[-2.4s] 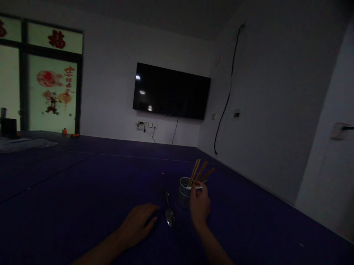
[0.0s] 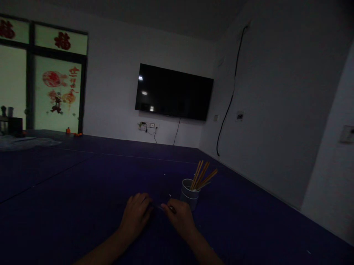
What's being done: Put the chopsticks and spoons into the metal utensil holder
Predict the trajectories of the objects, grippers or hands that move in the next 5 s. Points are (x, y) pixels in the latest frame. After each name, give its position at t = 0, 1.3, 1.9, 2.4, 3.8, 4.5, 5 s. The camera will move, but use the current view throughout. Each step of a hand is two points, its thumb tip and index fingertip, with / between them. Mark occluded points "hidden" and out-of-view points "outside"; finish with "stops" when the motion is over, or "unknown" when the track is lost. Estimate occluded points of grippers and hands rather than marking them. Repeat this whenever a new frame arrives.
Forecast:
metal spoon: (162, 208) (156, 210) (181, 201) (189, 186) (204, 186) stops
left hand: (149, 207)/(153, 204) (156, 211)/(153, 216) (154, 207)/(154, 204) (153, 208)/(154, 209) (153, 211)/(152, 215) (153, 213)/(151, 220) (154, 214)/(151, 222)
right hand: (162, 204)/(167, 214) (159, 212)/(156, 209) (186, 195)/(179, 184) (188, 188)/(185, 183) (157, 212)/(157, 218) (161, 207)/(162, 215) (181, 191)/(183, 199)

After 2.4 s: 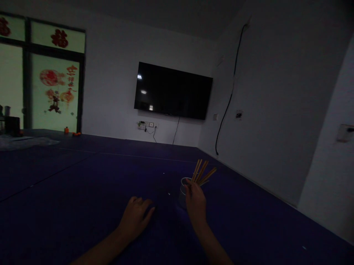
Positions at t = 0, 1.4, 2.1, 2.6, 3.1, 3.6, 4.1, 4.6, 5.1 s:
metal utensil holder: (186, 194) (186, 194) (186, 194) (189, 192) (187, 193) (188, 193) (189, 193) (197, 193) (197, 193)
bunch of wooden chopsticks: (200, 177) (200, 177) (200, 177) (200, 177) (199, 177) (201, 178) (206, 180) (215, 180) (211, 179)
metal spoon: (188, 185) (203, 184) (203, 184) (203, 184) (204, 185) (204, 185) hidden hidden hidden
left hand: (152, 207)/(153, 207) (152, 210)/(151, 214) (152, 212)/(150, 219) (154, 213)/(150, 220) (154, 213)/(151, 221) (154, 214)/(151, 221) stops
right hand: (187, 186)/(184, 181) (157, 210)/(156, 216) (160, 205)/(161, 213) (180, 189)/(182, 197) (185, 188)/(189, 188) (185, 189)/(188, 189) (190, 189)/(192, 187) (196, 188)/(198, 189) (195, 187)/(198, 187)

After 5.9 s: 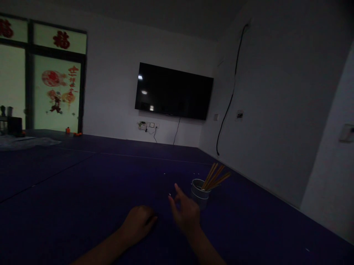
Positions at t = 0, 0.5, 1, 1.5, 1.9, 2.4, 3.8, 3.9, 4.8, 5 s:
metal utensil holder: (200, 194) (200, 194) (200, 194) (200, 194) (200, 194) (200, 194) (200, 193) (200, 193) (198, 194) (190, 191)
bunch of wooden chopsticks: (213, 180) (213, 180) (213, 180) (213, 180) (213, 180) (213, 180) (213, 180) (213, 180) (210, 178) (202, 177)
right hand: (172, 198)/(172, 187) (150, 220)/(153, 223) (151, 220)/(152, 221) (151, 219)/(152, 223) (152, 219)/(153, 223) (153, 217)/(154, 222) (193, 190)/(195, 187) (193, 190)/(195, 187) (193, 189)/(198, 195) (185, 189)/(189, 193)

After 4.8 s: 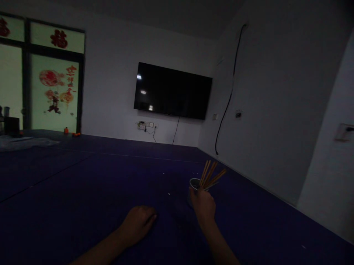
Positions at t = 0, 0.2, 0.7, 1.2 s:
metal utensil holder: (197, 193) (189, 190) (156, 201) (132, 185)
bunch of wooden chopsticks: (209, 177) (201, 176) (166, 182) (136, 166)
metal spoon: hidden (204, 186) (177, 178) (147, 170)
white spoon: hidden hidden (162, 202) (139, 183)
left hand: (156, 216)/(153, 225) (156, 215)/(156, 219) (158, 217)/(151, 186) (140, 191)/(128, 176)
right hand: (192, 189)/(197, 194) (184, 188)/(188, 192) (153, 211)/(155, 210) (159, 205)/(155, 195)

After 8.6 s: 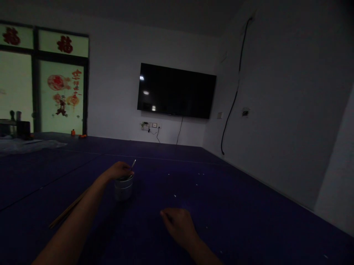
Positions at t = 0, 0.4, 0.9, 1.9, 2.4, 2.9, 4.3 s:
right hand: (162, 212)/(162, 222) (162, 212)/(163, 223) (163, 212)/(163, 223) (163, 212)/(162, 222) (163, 212)/(162, 221) (162, 213)/(162, 223) (158, 219)/(160, 228)

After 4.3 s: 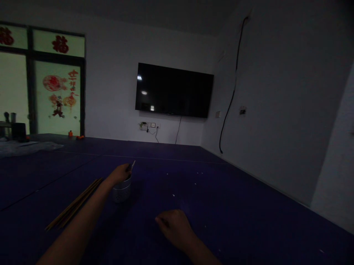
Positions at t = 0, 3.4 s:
metal spoon: (132, 166) (98, 196)
left hand: (129, 174)/(130, 173) (101, 157)/(101, 158)

